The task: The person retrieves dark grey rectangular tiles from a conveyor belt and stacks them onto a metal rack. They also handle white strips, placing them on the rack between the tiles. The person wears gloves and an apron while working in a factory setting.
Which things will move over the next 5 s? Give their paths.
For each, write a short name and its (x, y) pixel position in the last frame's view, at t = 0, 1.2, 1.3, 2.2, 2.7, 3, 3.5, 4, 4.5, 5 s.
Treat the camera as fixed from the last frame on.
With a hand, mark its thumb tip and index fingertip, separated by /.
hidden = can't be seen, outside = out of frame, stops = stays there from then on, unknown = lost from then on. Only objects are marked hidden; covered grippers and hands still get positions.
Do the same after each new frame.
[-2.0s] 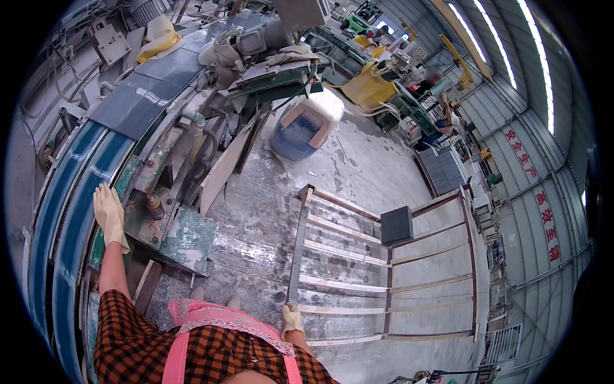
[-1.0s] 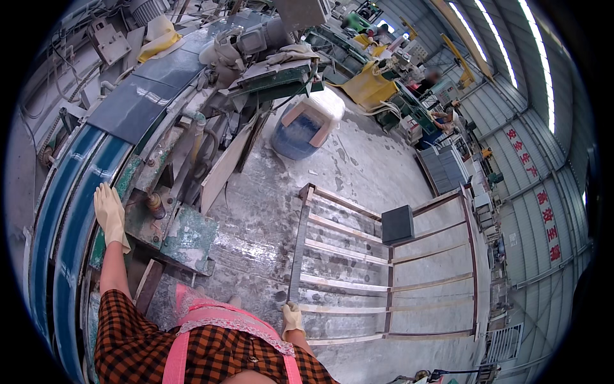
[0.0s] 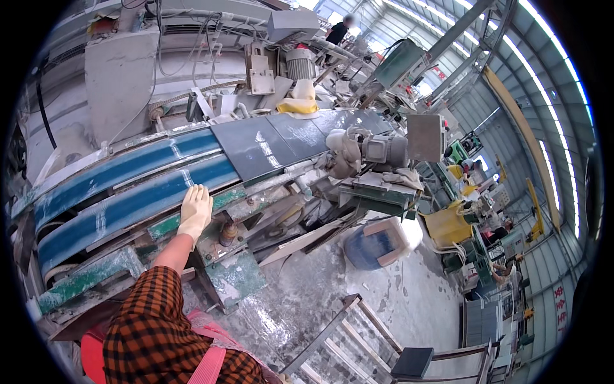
left hand: (210, 199)/(203, 188) (203, 195)/(198, 182) (202, 195)/(198, 183) (200, 195)/(195, 182) (200, 195)/(195, 182) (200, 195)/(196, 182) (200, 195)/(196, 183) (210, 184)/(204, 181) (202, 179)/(198, 180) (205, 177)/(197, 176)
right hand: (282, 362)/(281, 361) (274, 376)/(272, 375) (274, 376)/(272, 375) (272, 375)/(272, 373) (275, 375)/(273, 373) (274, 375)/(273, 374) (273, 376)/(273, 374) (281, 373)/(285, 371) stops

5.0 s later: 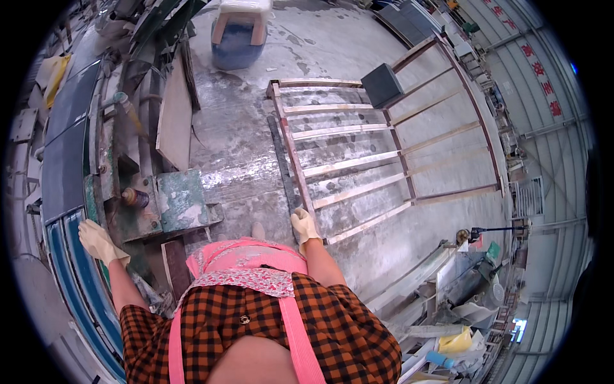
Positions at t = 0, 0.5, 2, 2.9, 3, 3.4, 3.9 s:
left hand: (85, 219)/(85, 225) (92, 220)/(92, 222) (101, 214)/(87, 209) (101, 215)/(88, 214) (101, 216)/(88, 214) (107, 226)/(96, 223) (113, 287)/(105, 285)
right hand: (292, 214)/(295, 208) (293, 212)/(294, 207) (297, 208)/(296, 211) (298, 210)/(298, 211) (300, 211)/(301, 212) (302, 202)/(302, 201) (259, 198)/(259, 194)

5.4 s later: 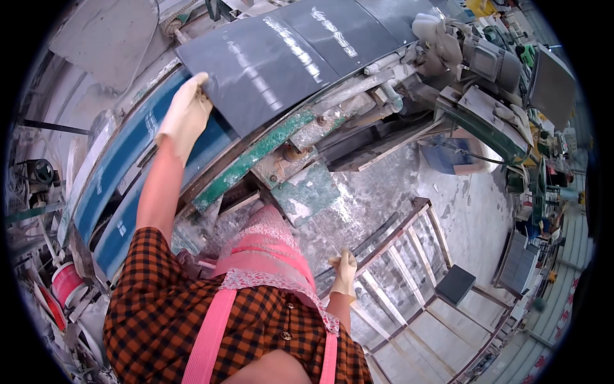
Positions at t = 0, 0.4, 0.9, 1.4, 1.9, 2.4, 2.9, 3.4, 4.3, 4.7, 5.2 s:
dark grey rectangular tile: (255, 71) (250, 77) (194, 135) (250, 126) (368, 212) (386, 295) (397, 333) (421, 336) (419, 351) (408, 356) (412, 352)
left hand: (203, 80)/(212, 72) (221, 70)/(227, 69) (152, 149)/(167, 132) (196, 165)/(204, 106) (345, 253)/(364, 188) (375, 314)/(392, 285) (394, 326)/(397, 316) (410, 311)/(398, 316) (440, 355)/(451, 346) (444, 316)/(448, 312) (445, 320)/(434, 317)
right hand: (344, 251)/(341, 249) (349, 191)/(336, 187) (257, 129)/(243, 123) (310, 168)/(295, 152) (375, 270)/(372, 246) (368, 321)/(371, 305) (374, 346)/(378, 335) (390, 344)/(398, 340) (405, 349)/(401, 346) (405, 371)/(401, 370) (383, 371)/(384, 367)

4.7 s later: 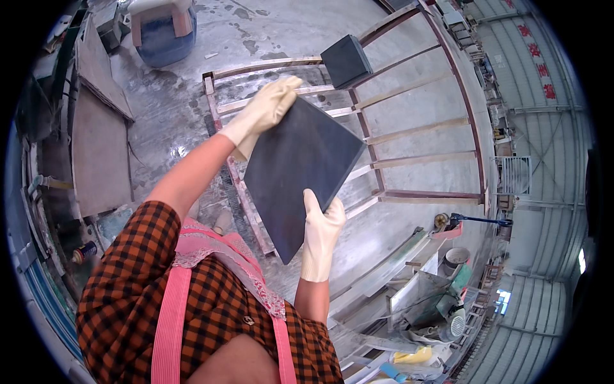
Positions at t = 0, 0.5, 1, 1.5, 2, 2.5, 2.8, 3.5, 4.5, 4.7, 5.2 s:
dark grey rectangular tile: (299, 171) (295, 164) (297, 167) (289, 154) (238, 88) (246, 80) (266, 75) (288, 71) (300, 63) (298, 73) (325, 60)
left hand: (289, 98)/(297, 89) (279, 102)/(284, 113) (289, 107)/(280, 111) (270, 94)/(270, 104) (197, 82)/(213, 90) (199, 76)/(211, 88) (234, 47)/(240, 53) (276, 47)/(279, 54) (278, 43)/(281, 48) (252, 69)/(243, 74) (185, 145)/(179, 151)
right hand: (313, 189)/(310, 192) (308, 211)/(310, 205) (305, 211)/(310, 205) (306, 196)/(312, 189) (265, 80)/(265, 83) (302, 82)/(300, 84) (306, 100)/(295, 105) (313, 105)/(300, 111) (317, 102)/(306, 102) (314, 88)/(310, 89) (329, 78)/(329, 76)

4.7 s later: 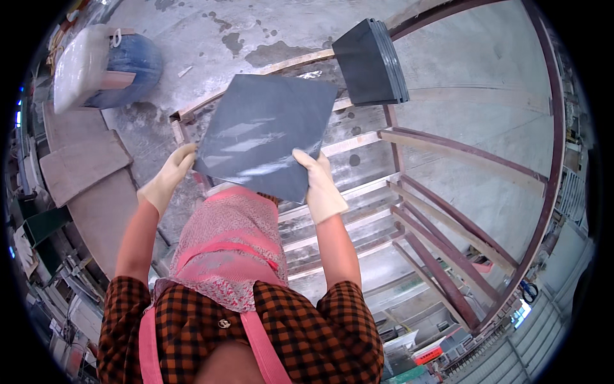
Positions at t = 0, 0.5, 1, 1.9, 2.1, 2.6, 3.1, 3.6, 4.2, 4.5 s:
dark grey rectangular tile: (267, 134) (331, 69) (341, 63) (350, 61) stops
left hand: (193, 154)/(194, 144) (168, 217)/(167, 213) (175, 201)/(175, 200) (191, 191)/(190, 190) (190, 195)/(191, 192) (157, 193)/(159, 183) (122, 221)/(123, 219) (121, 232)/(125, 233) (124, 280)/(130, 278) (115, 288)/(112, 283)
right hand: (297, 151)/(297, 140) (343, 93)/(346, 86) (355, 85)/(361, 78) (367, 135)/(376, 129) (309, 207)/(311, 209) (299, 216)/(299, 218) (301, 217)/(305, 224) (255, 219)/(252, 229) (265, 243)/(263, 248) (246, 238)/(249, 239)

